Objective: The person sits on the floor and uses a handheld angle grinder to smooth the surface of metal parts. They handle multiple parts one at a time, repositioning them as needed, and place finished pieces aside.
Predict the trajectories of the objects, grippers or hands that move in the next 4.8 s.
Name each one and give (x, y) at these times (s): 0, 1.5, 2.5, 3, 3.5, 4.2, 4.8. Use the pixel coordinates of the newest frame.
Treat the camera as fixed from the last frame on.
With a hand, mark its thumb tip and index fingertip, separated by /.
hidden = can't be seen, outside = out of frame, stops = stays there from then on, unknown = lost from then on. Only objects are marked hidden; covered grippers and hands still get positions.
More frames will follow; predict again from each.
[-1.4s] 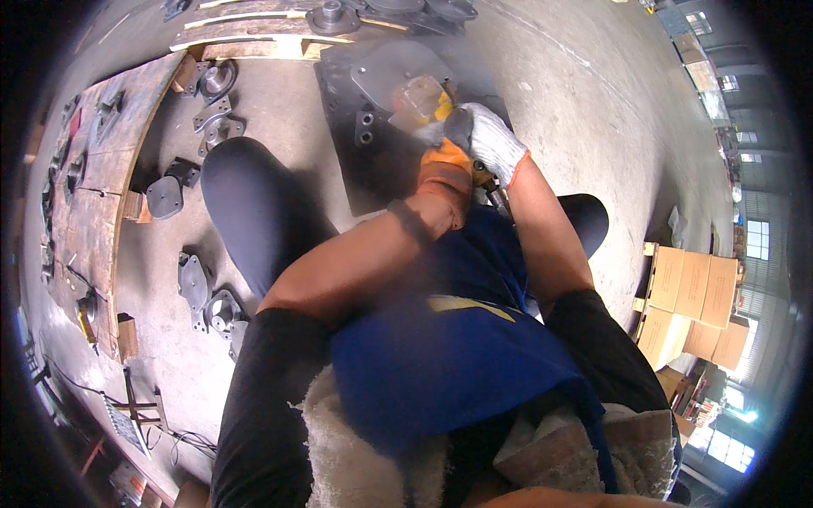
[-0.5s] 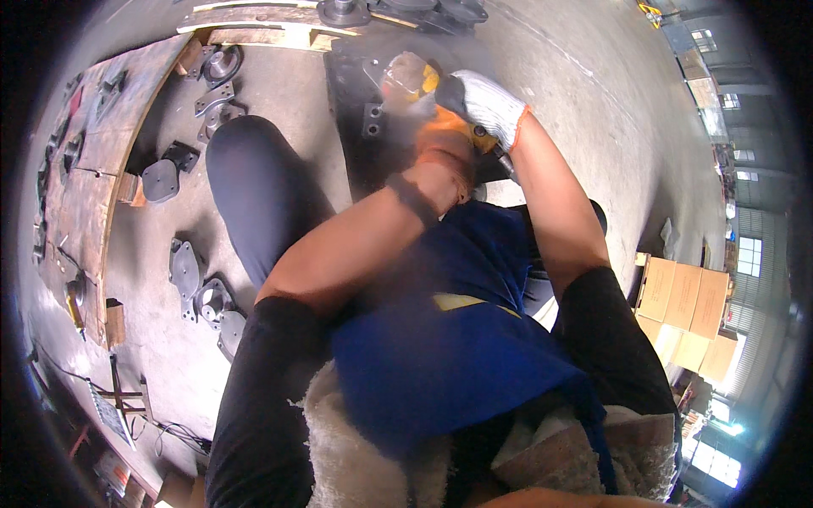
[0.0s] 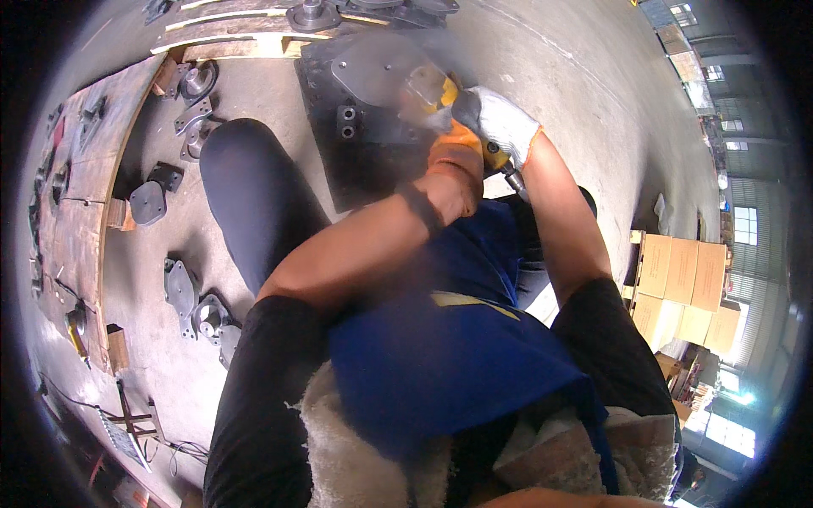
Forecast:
yellow pneumatic angle grinder: (460, 114) (509, 105) (581, 120) (551, 100) (536, 104) (524, 76) (520, 120)
gray metal flange with bracket: (372, 76) (372, 76) (385, 86) (345, 150) (353, 181) (356, 103) (348, 112)
left hand: (481, 167)/(474, 150) (452, 191)/(465, 169) (370, 6)/(364, 18) (344, 148)/(332, 126) (321, 203)/(336, 201) (315, 137)/(325, 129) (308, 134)/(294, 136)
right hand: (451, 115)/(456, 116) (501, 78)/(491, 86) (589, 99)/(563, 94) (556, 67)/(529, 66) (548, 68)/(521, 67) (529, 53)/(503, 53) (513, 98)/(495, 108)

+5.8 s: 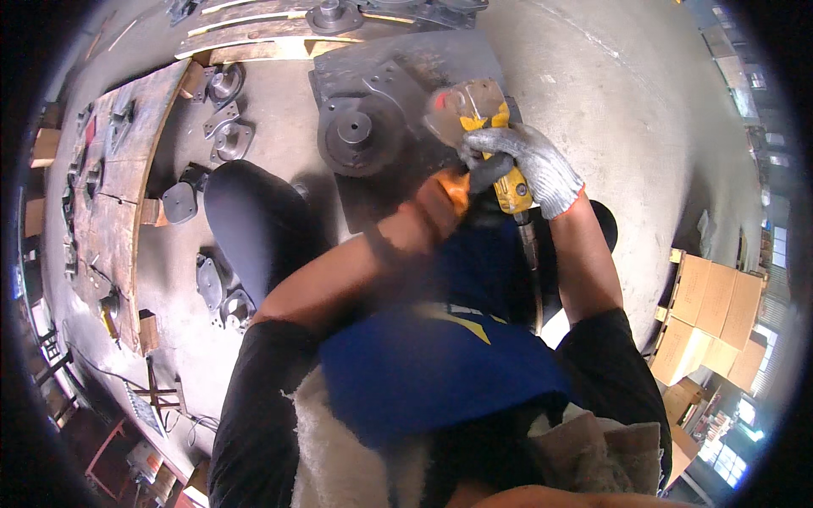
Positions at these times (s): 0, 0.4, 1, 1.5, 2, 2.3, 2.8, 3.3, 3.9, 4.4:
yellow pneumatic angle grinder: (498, 155) (445, 102) (471, 112) (531, 123) (542, 115) (545, 119) (546, 121) (547, 123) (517, 116) (503, 128)
gray metal flange with bracket: (366, 127) (366, 127) (366, 127) (366, 127) (366, 127) (369, 132) (372, 126) (368, 132) (295, 112) (188, 250)
left hand: (498, 205)/(505, 168) (446, 161)/(451, 156) (458, 157)/(463, 151) (404, 222)/(401, 214) (350, 151)/(345, 108) (362, 139)/(350, 114) (378, 127)/(364, 117) (356, 153)/(354, 112) (293, 102)/(277, 82) (185, 246)/(173, 243)
right hand: (485, 134)/(474, 143) (413, 89)/(417, 99) (453, 94)/(448, 98) (528, 89)/(510, 94) (540, 81)/(521, 83) (542, 84)/(522, 86) (548, 89)/(524, 90) (546, 88)/(521, 88) (509, 84)/(497, 88) (485, 106)/(484, 113)

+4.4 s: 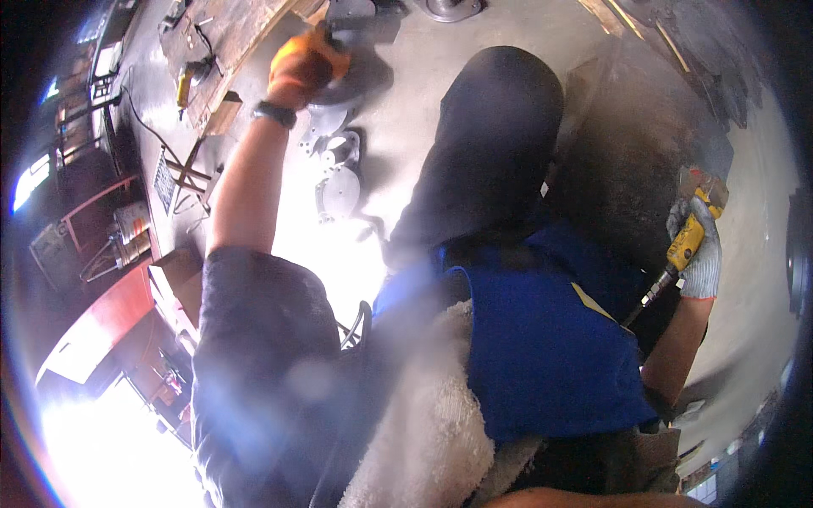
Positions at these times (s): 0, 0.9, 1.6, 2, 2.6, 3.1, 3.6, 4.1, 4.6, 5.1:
yellow pneumatic angle grinder: (694, 226) (697, 228) (696, 230) (693, 229) (692, 244) (689, 222) (680, 223) (713, 264) (710, 289) (691, 294)
gray metal flange with bracket: (349, 61) (394, 150) (394, 150) (394, 150) (394, 150) hidden hidden hidden hidden hidden
gray metal flange with bracket: (353, 13) (353, 13) (353, 13) (353, 13) (357, 10) (378, 63) (393, 40) outside (627, 71) (623, 75)
left hand: (348, 55)/(332, 43) (424, 212)/(424, 206) (443, 196)/(439, 198) (440, 86)/(434, 86) (345, 16)/(352, 18) (396, 89)/(398, 78) (386, 63)/(384, 66) outside (585, 45)/(584, 38) (578, 57)/(585, 48)
right hand: (699, 200)/(691, 200) (703, 202)/(695, 196) (700, 208)/(693, 204) (698, 210)/(687, 207) (697, 232)/(685, 222) (694, 205)/(683, 202) (683, 197)/(674, 200) (731, 247)/(721, 232) (725, 275)/(720, 262) (703, 281)/(697, 273)

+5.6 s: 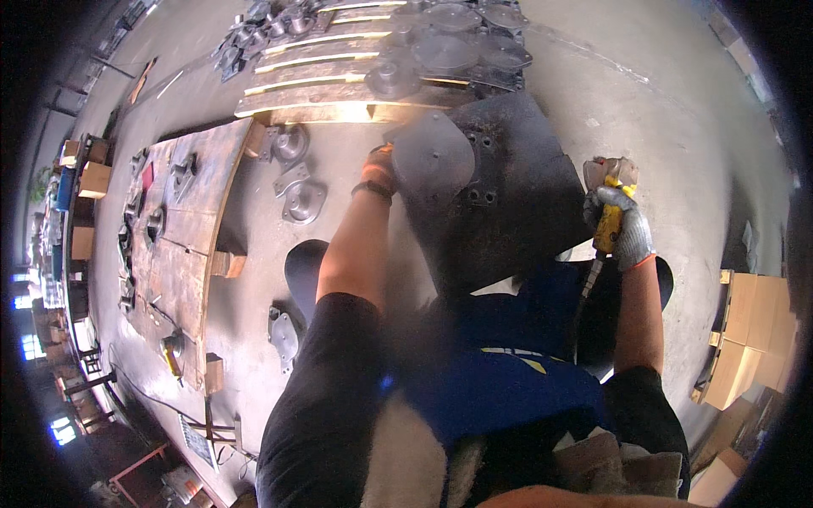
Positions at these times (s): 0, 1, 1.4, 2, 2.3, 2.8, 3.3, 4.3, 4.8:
yellow pneumatic angle grinder: (610, 212) (525, 175) (514, 158) (469, 101) (445, 116) (464, 122) (431, 145) (402, 175) (374, 207)
gray metal flange with bracket: (438, 157) (299, 197) (296, 197) (290, 216) (287, 203) (306, 198) (327, 205) (301, 220) (301, 220)
left hand: (407, 165)/(406, 159) (304, 193)/(300, 189) (292, 195)/(298, 192) (236, 263)/(252, 251) (249, 218)/(269, 211) (286, 216)/(283, 223) (306, 190)/(288, 192) (430, 193)/(418, 182) (407, 191)/(395, 188)
right hand: (606, 191)/(600, 194) (509, 162)/(505, 164) (492, 143)/(477, 148) (444, 96)/(438, 102) (423, 115)/(417, 121) (441, 119)/(434, 122) (410, 146)/(404, 152) (376, 187)/(375, 199) (353, 229)/(356, 241)

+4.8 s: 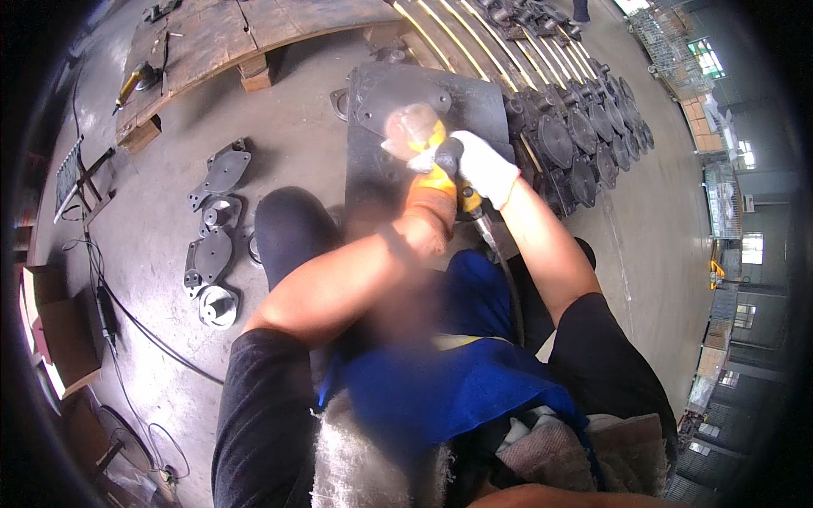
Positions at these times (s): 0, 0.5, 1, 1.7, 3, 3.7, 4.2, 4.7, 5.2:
yellow pneumatic angle grinder: (445, 163) (439, 166) (433, 142) (442, 117) (481, 126) (451, 132) (456, 131) (460, 130) (470, 166)
left hand: (470, 180)/(457, 170) (460, 174)/(454, 169) (447, 139)/(447, 150) (449, 103)/(451, 118) (507, 135)/(488, 136) (465, 146)/(446, 144) (473, 134)/(461, 138) (477, 144)/(465, 142) (477, 184)/(475, 177)
right hand: (431, 156)/(416, 165) (415, 164)/(403, 170) (415, 139)/(403, 147) (425, 110)/(415, 112) (467, 125)/(462, 123) (442, 122)/(435, 128) (444, 120)/(432, 127) (441, 118)/(431, 125) (462, 159)/(454, 159)

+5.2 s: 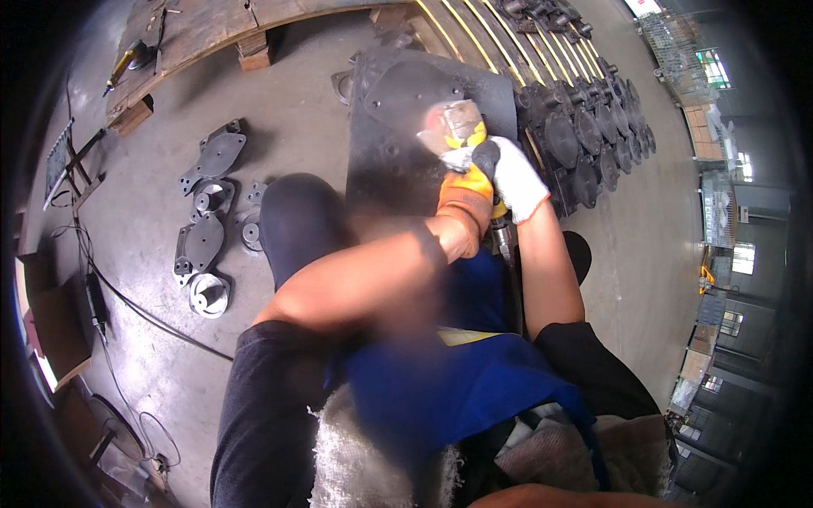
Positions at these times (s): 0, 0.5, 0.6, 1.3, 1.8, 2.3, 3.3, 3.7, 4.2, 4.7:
yellow pneumatic angle grinder: (478, 163) (455, 163) (458, 165) (471, 156) (480, 160) (481, 168) (474, 157) (475, 155) (495, 178) (488, 159)
left hand: (484, 181)/(481, 173) (470, 168)/(457, 173) (469, 174)/(465, 177) (480, 175)/(479, 170) (490, 181)/(485, 178) (490, 185)/(481, 185) (486, 165)/(480, 163) (487, 167)/(477, 169) (502, 205)/(498, 198) (495, 185)/(489, 182)
right hand: (470, 155)/(462, 154) (431, 163)/(423, 165) (433, 165)/(425, 166) (468, 145)/(461, 146) (474, 149)/(462, 153) (468, 158)/(458, 159) (472, 142)/(461, 145) (463, 145)/(458, 146) (480, 177)/(478, 171) (478, 148)/(465, 154)

